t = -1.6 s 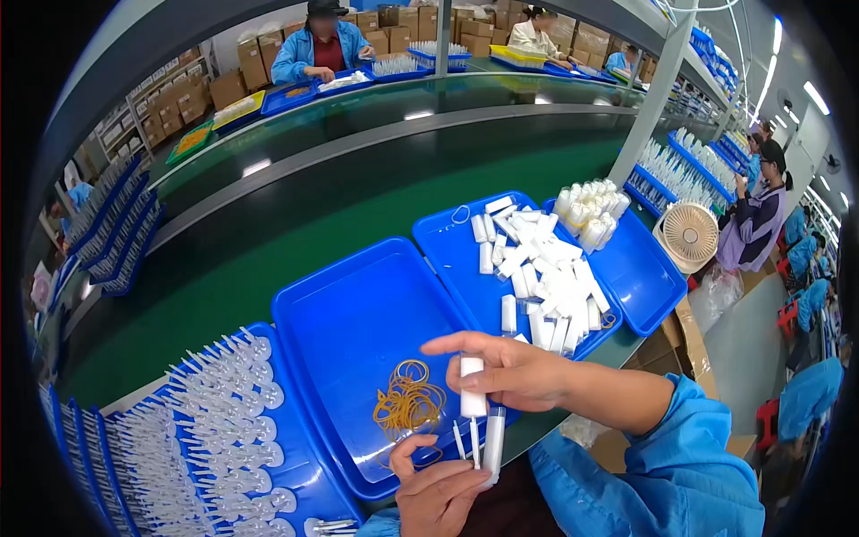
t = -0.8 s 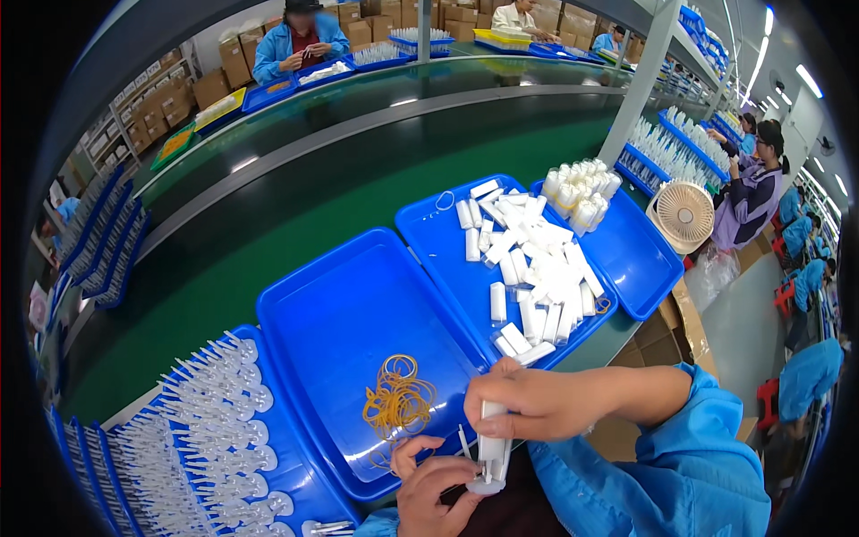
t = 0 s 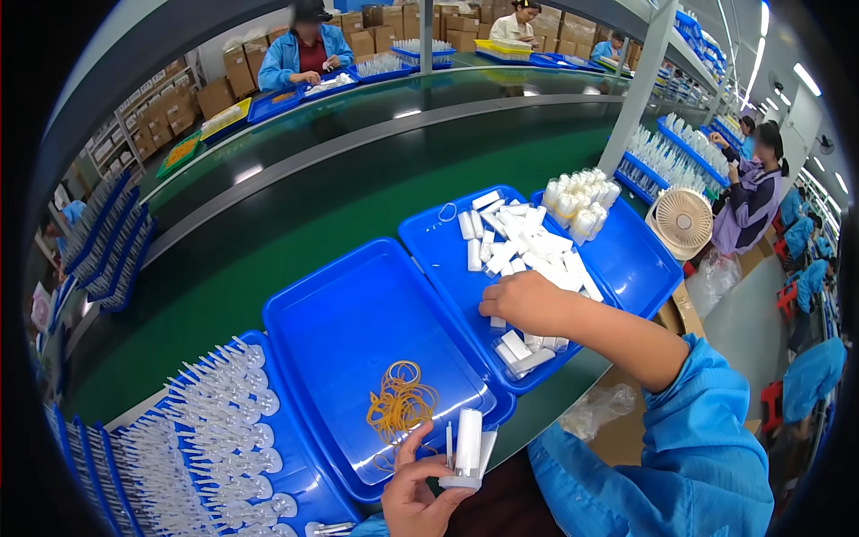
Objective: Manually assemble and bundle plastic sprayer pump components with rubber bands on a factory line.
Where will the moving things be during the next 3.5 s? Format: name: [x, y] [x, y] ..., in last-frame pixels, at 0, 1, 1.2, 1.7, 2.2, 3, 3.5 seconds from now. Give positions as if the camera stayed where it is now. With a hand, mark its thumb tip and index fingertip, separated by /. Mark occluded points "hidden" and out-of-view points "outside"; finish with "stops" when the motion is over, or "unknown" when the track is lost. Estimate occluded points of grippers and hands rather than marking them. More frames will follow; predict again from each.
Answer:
clear pronged plastic base assembly: [462, 470] [481, 464] [483, 465] [483, 464] [483, 462] [459, 452] [432, 464]
white plastic tube: [468, 440] [492, 435] [495, 436] [498, 439] [499, 440] [468, 426] hidden
white plastic tube: [498, 318] [470, 385] [470, 388] [488, 404] [487, 416] [448, 431] [426, 444]
white plastic tube: [502, 256] [502, 256] [502, 256] [502, 256] [502, 256] [502, 256] [482, 262]
left hand: [472, 487]/[448, 469] [481, 485]/[478, 477] [480, 483]/[479, 478] [472, 477]/[476, 476] [483, 482]/[480, 476] [456, 471]/[440, 463] [445, 484]/[434, 476]
right hand: [506, 313]/[489, 311] [463, 385]/[443, 369] [464, 385]/[451, 375] [478, 374]/[478, 381] [481, 396]/[485, 397] [477, 347]/[457, 327] [495, 274]/[483, 256]

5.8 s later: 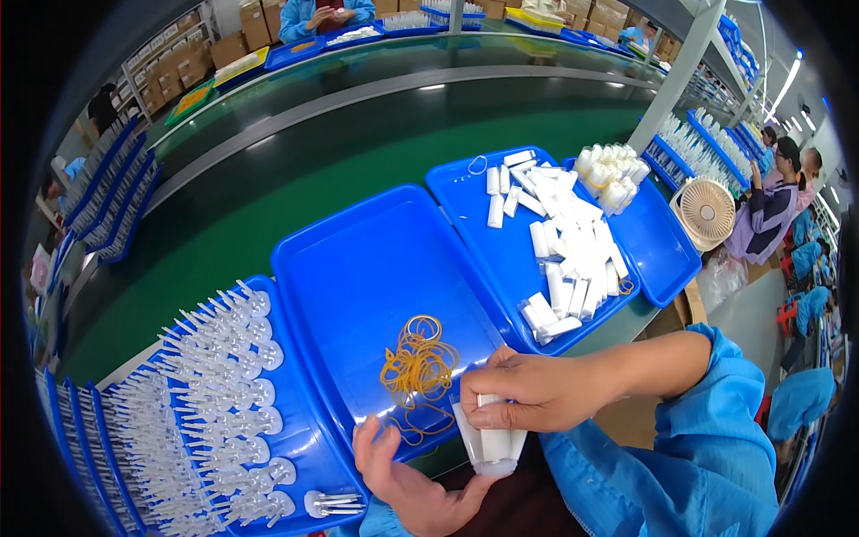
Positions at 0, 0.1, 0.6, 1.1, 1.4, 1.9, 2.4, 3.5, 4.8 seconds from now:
clear pronged plastic base assembly: [493, 450] [489, 446] [472, 453] [385, 485] [367, 470] [375, 447] [395, 440] [450, 471] [488, 422]
yellow rubber band: hidden hidden hidden hidden [402, 360] [424, 371] [452, 401] [485, 432] [485, 420]
left hand: [502, 463]/[452, 458] [517, 479]/[408, 408] [498, 470]/[497, 420] [442, 486]/[419, 474] [419, 463]/[398, 456] [356, 438]/[380, 421] [383, 425]/[403, 417] [480, 453]/[372, 398] [457, 394]/[495, 382]
right hand: [480, 423]/[479, 420] [477, 419]/[476, 417] [486, 500]/[436, 477] [424, 406]/[417, 400] [405, 363]/[404, 356] [442, 373]/[432, 362] [446, 393]/[428, 384] [555, 408]/[530, 412] [500, 462]/[463, 375]

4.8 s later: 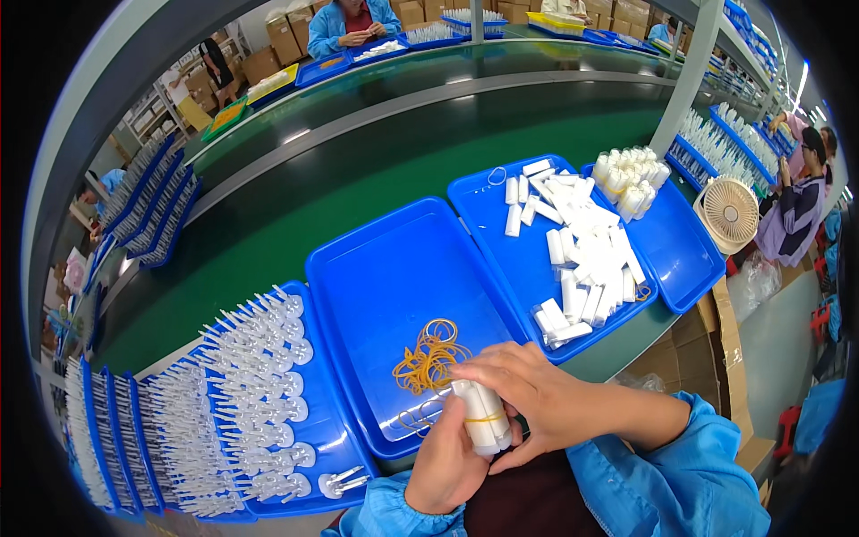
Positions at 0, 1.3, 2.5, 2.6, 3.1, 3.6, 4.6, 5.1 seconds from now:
clear pronged plastic base assembly: [485, 419] [683, 210] [656, 176] [659, 169] stops
clear pronged plastic base assembly: [340, 483] hidden hidden hidden [308, 440] [461, 434] [510, 429] [486, 421]
white plastic tube: hidden hidden hidden hidden [534, 213] [525, 320] [549, 389] [503, 403]
left hand: [461, 392]/[499, 383] [331, 488]/[320, 463] [311, 490]/[315, 482] [331, 501]/[336, 491] [328, 460]/[313, 442] [461, 459]/[459, 452] [507, 454]/[519, 455] [481, 436]/[472, 423]
right hand: [498, 460]/[462, 373] [655, 241]/[677, 195] [649, 207]/[658, 171] [667, 197]/[672, 156] [539, 220]/[537, 209] [525, 308]/[512, 284] [547, 355]/[536, 372] [516, 364]/[502, 356]

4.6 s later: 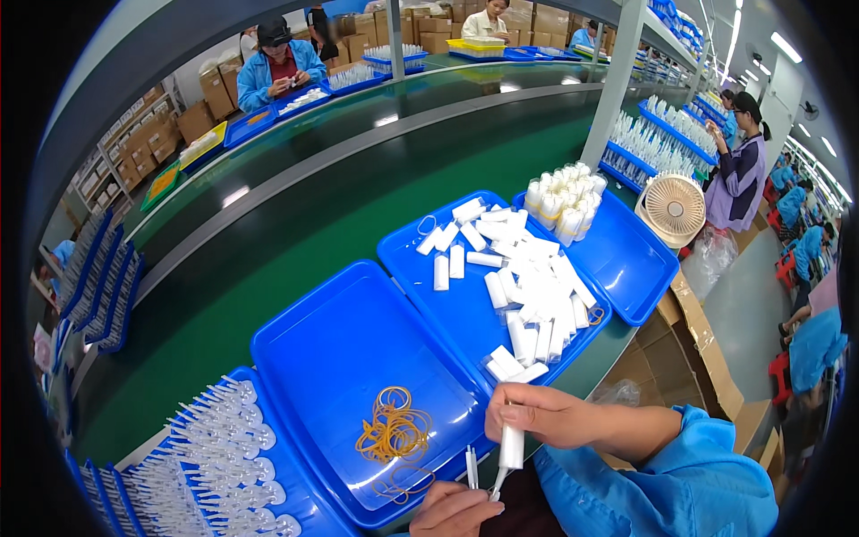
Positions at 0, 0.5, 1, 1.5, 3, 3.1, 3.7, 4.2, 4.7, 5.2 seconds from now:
clear pronged plastic base assembly: [483, 483] [458, 478] [434, 490] [470, 478] [445, 486] [448, 479] [460, 473] [459, 473] [473, 491] [441, 485]
white plastic tube: [513, 440] [471, 459] [440, 470] [486, 461] hidden [459, 458] [476, 460] [473, 461] hidden hidden
white plastic tube: [485, 259] [485, 259] [464, 271] [462, 391] [445, 468] [450, 463] hidden hidden hidden hidden
white plastic tube: [456, 262] [456, 262] [456, 262] [456, 262] [449, 277] [451, 289] [459, 408] [460, 420] [478, 474] [442, 464]
left hand: [486, 506]/[497, 507] [456, 494]/[444, 484] [439, 506]/[420, 491] [473, 502]/[475, 494] [451, 509]/[437, 497] [452, 501]/[443, 491] [457, 496]/[461, 490] [457, 494]/[463, 488] [467, 499]/[448, 490] [451, 505]/[432, 496]
right hand: [503, 409]/[497, 426] [473, 425]/[458, 418] [472, 280]/[470, 269] [457, 380]/[430, 362] [457, 284]/[449, 275] [457, 293]/[444, 285] [447, 383]/[427, 386] [453, 407]/[457, 395] [468, 471]/[467, 462] [437, 272]/[424, 265]

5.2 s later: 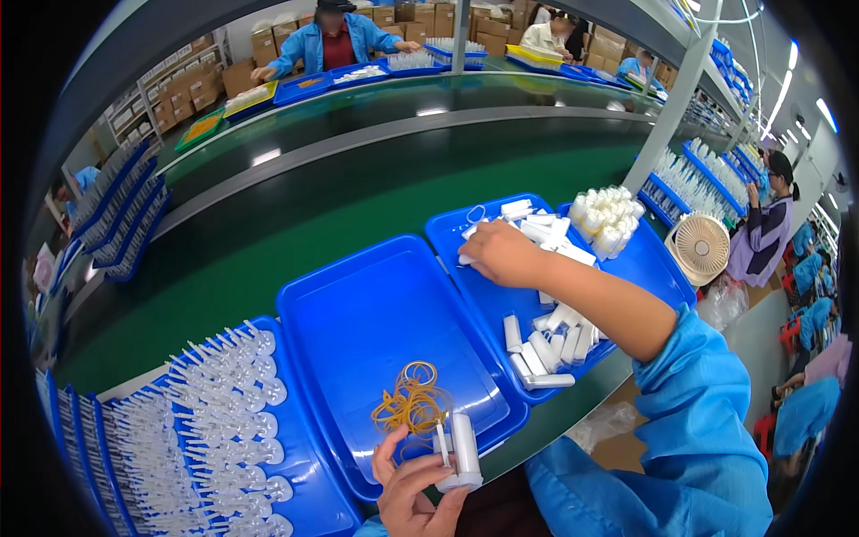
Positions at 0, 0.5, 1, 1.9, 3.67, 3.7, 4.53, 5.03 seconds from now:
clear pronged plastic base assembly: [459, 465] [479, 462] [489, 470] [488, 484] [355, 527] [362, 534] [444, 507] [547, 422]
white plastic tube: [464, 443] [492, 441] [501, 452] hidden hidden hidden hidden hidden
white plastic tube: [467, 256] [480, 385] [489, 411] [497, 467] hidden hidden hidden hidden
yellow rubber band: hidden hidden hidden hidden [423, 472] [426, 483] [453, 485] hidden
left hand: [464, 487]/[450, 474] [484, 485]/[484, 478] [494, 493]/[490, 485] [495, 500]/[479, 487] [433, 536]/[419, 519] outside/[431, 531] [465, 490]/[356, 450] [453, 512]/[429, 495]
right hand: [476, 261]/[465, 253] [473, 392]/[444, 364] [485, 418]/[485, 403] [487, 473]/[488, 465] [433, 472]/[434, 461] [439, 479]/[442, 466] [497, 477]/[450, 461] [531, 439]/[525, 400]

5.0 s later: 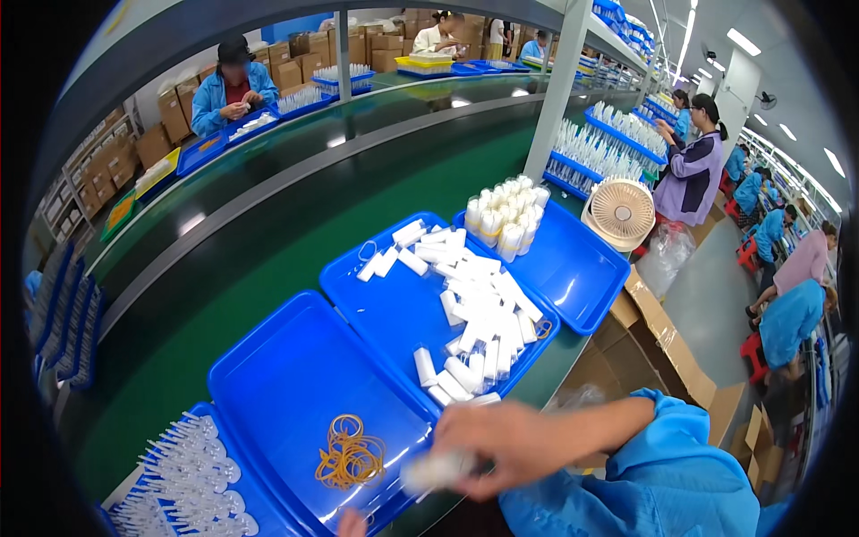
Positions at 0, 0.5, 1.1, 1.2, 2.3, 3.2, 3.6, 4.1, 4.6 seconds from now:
clear pronged plastic base assembly: [438, 471] [556, 209] [521, 222] [521, 222] hidden hidden hidden hidden hidden
clear pronged plastic base assembly: hidden hidden outside outside [445, 528] [392, 530] [413, 523] [415, 525] [434, 533]
white plastic tube: hidden hidden hidden hidden [438, 486] [458, 477] [421, 457] [428, 466] [449, 484]
left hand: outside outside outside outside outside outside outside/[417, 536] outside/[412, 535] outside
right hand: [466, 468]/[445, 434] [558, 207]/[566, 191] [485, 380]/[470, 355] [470, 436]/[447, 415] [466, 490]/[462, 477] [458, 477]/[436, 468] [417, 437]/[401, 430] [418, 446]/[407, 449] [442, 484]/[438, 476]

